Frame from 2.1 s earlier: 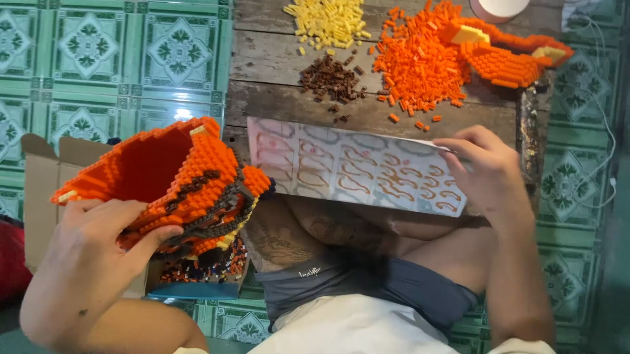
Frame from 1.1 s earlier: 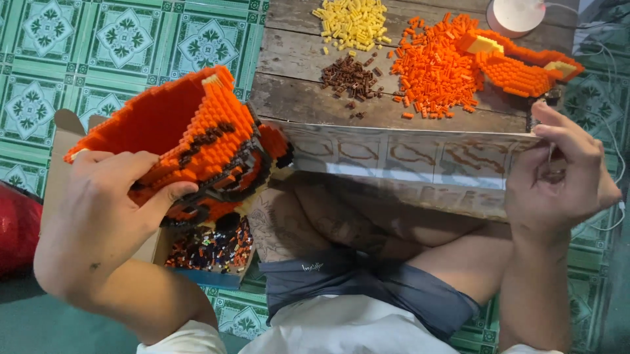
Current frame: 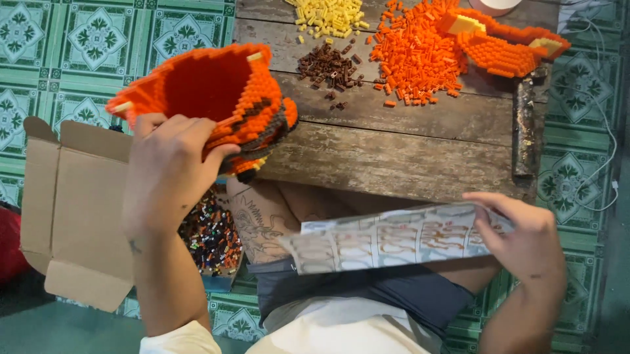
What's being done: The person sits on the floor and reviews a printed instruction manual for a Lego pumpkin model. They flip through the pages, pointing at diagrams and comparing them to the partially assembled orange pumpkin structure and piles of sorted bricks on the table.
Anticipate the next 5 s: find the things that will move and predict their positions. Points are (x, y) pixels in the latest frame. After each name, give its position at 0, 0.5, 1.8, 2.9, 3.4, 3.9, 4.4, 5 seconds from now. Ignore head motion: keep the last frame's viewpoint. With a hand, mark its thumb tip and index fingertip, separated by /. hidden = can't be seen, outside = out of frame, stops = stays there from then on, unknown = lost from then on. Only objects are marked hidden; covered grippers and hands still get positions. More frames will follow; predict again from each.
large hollow orange brick model: (209, 106) (232, 107) (229, 102) stops
folded paper instruction manual: (394, 239) (377, 254) (447, 298) (446, 180) (444, 177) (439, 175) (435, 178) (439, 169)
left hand: (233, 145)/(214, 137) (255, 160)/(236, 127) (315, 310)/(318, 295) (348, 196)/(354, 160) (349, 198)/(354, 160) (305, 196)/(301, 167) (299, 203)/(302, 182) (344, 213)/(338, 175)
right hand: (480, 225)/(469, 194) (463, 250)/(456, 225) (612, 338)/(595, 315) (539, 207)/(570, 172) (530, 206)/(542, 184) (527, 204)/(538, 182) (528, 207)/(539, 184) (536, 201)/(546, 190)

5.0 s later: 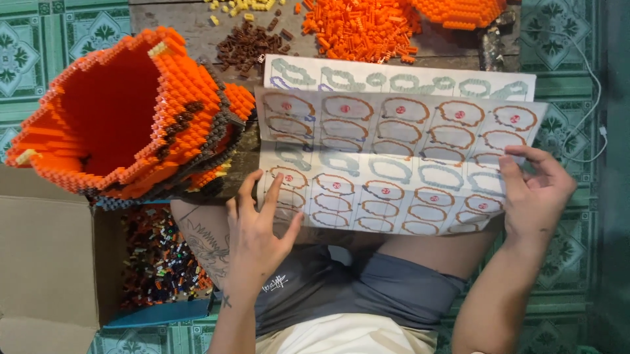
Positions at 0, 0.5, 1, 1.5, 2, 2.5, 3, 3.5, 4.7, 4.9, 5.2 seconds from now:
folded paper instruction manual: (394, 148) (388, 143) (388, 148) (394, 153) (396, 160) (394, 165) (399, 163) (403, 174) (394, 168) (389, 210) (391, 201)
left hand: (300, 215)/(283, 175) (292, 225)/(294, 186) (278, 229)/(289, 183) (279, 242)/(259, 188) (273, 223)/(245, 189) (269, 219)/(249, 188) (279, 222)/(258, 192) (284, 241)/(258, 198) (279, 240)/(268, 215) (278, 240)/(265, 213) (273, 238)/(260, 196)
right hand: (504, 163)/(513, 150) (499, 165)/(502, 143) (504, 198)/(532, 162) (494, 245)/(532, 205) (524, 234)/(539, 209) (495, 247)/(537, 211) (516, 233)/(541, 223) (536, 236)/(563, 227) (506, 260)/(512, 234) (527, 277)/(521, 236) (504, 257)/(506, 229)

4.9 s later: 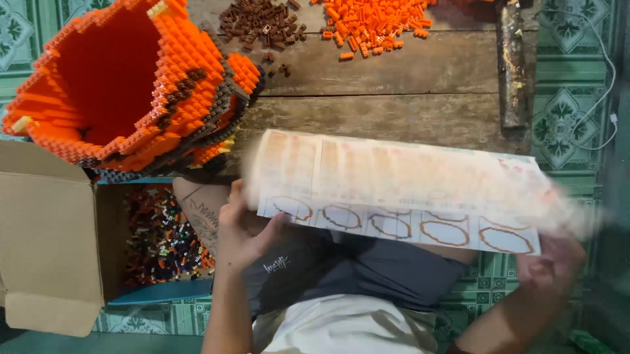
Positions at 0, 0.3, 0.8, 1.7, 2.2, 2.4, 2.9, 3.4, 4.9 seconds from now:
folded paper instruction manual: (399, 192) (401, 182) (409, 182) (404, 137) (403, 131) (407, 135) (400, 135) (399, 141) (404, 147)
left hand: (284, 220)/(270, 192) (279, 217)/(266, 175) (284, 214)/(264, 171) (288, 207)/(269, 162) (298, 230)/(290, 189) (294, 226)/(287, 190) (288, 221)/(277, 190) (285, 217)/(273, 193) (298, 234)/(294, 210)
right hand: (539, 263)/(535, 221) (516, 242)/(520, 214) (541, 229)/(543, 205) (537, 94)/(561, 74) (520, 110)/(530, 77) (512, 115)/(529, 79) (529, 137)/(568, 93) (518, 230)/(549, 189) (514, 224)/(542, 200)

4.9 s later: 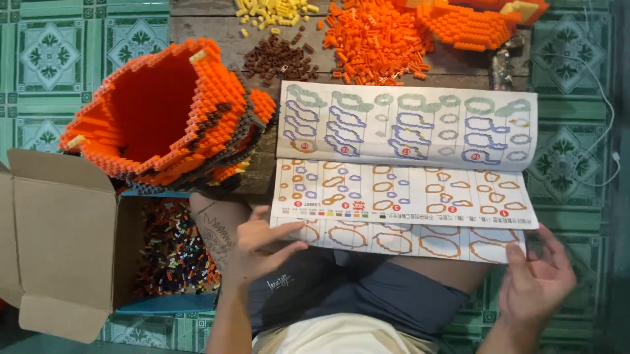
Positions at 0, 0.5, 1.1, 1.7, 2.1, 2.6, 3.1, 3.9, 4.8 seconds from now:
folded paper instruction manual: (406, 172) (402, 174) (400, 178) (396, 176) (393, 174) (414, 188) (410, 157) (405, 171) (390, 174)
left hand: (304, 249)/(302, 225) (294, 238)/(287, 219) (291, 235)/(281, 204) (289, 197)/(274, 151) (293, 194)/(274, 148) (284, 262)/(267, 193) (287, 201)/(289, 180) (279, 189)/(283, 176) (287, 205)/(291, 176)
right hand: (512, 251)/(539, 228) (515, 254)/(535, 225) (516, 264)/(516, 231) (511, 225)/(519, 171) (501, 205)/(514, 170) (565, 226)/(577, 198) (598, 215)/(558, 157) (556, 203)/(579, 187) (507, 226)/(527, 199)

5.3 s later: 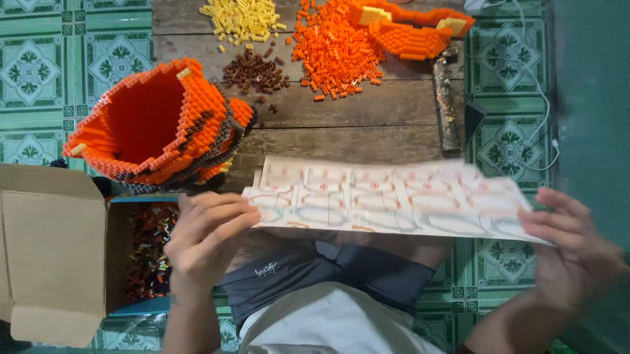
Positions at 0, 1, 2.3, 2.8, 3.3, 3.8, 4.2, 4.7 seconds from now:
folded paper instruction manual: (389, 200) (413, 207) (377, 154) (371, 166) (379, 167) (371, 167) (375, 168) (373, 157)
dark mottled metal rod: (447, 104) (447, 104) (447, 104) (447, 104) (447, 104) (447, 104) (455, 65) (456, 49)
left hand: (260, 223)/(257, 215) (265, 148)/(265, 109) (355, 169)/(346, 163) (342, 221)/(343, 198) (352, 193)/(332, 144) (354, 190)/(331, 141) (359, 198)/(340, 150) (351, 201)/(336, 135)
right hand: (521, 239)/(528, 229) (596, 124)/(592, 105) (481, 150)/(482, 145) (467, 194)/(450, 179) (434, 182)/(441, 171) (427, 155)/(428, 125) (444, 117)/(458, 79) (440, 99)/(442, 75)

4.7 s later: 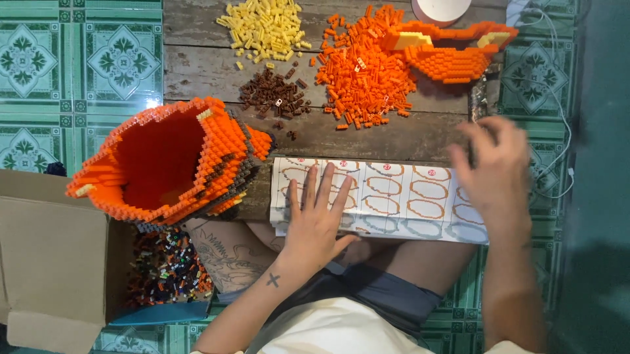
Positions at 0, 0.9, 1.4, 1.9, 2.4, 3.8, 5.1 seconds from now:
folded paper instruction manual: (382, 200) (397, 214) (387, 209) (384, 205) (391, 206) (386, 205) (382, 193)
dark mottled metal rod: (479, 113) (487, 125) stops
left hand: (357, 238)/(348, 177) (332, 186)/(332, 177) (330, 173)/(329, 165) (389, 216)/(376, 164) (381, 211)/(376, 162) (369, 207)/(358, 165) (368, 194)/(356, 153)
right hand: (455, 150)/(460, 127) (433, 198)/(427, 184) (425, 187)/(423, 181) (420, 179)/(420, 171) (378, 198)/(378, 170) (404, 209)/(417, 174) (424, 207)/(434, 176)

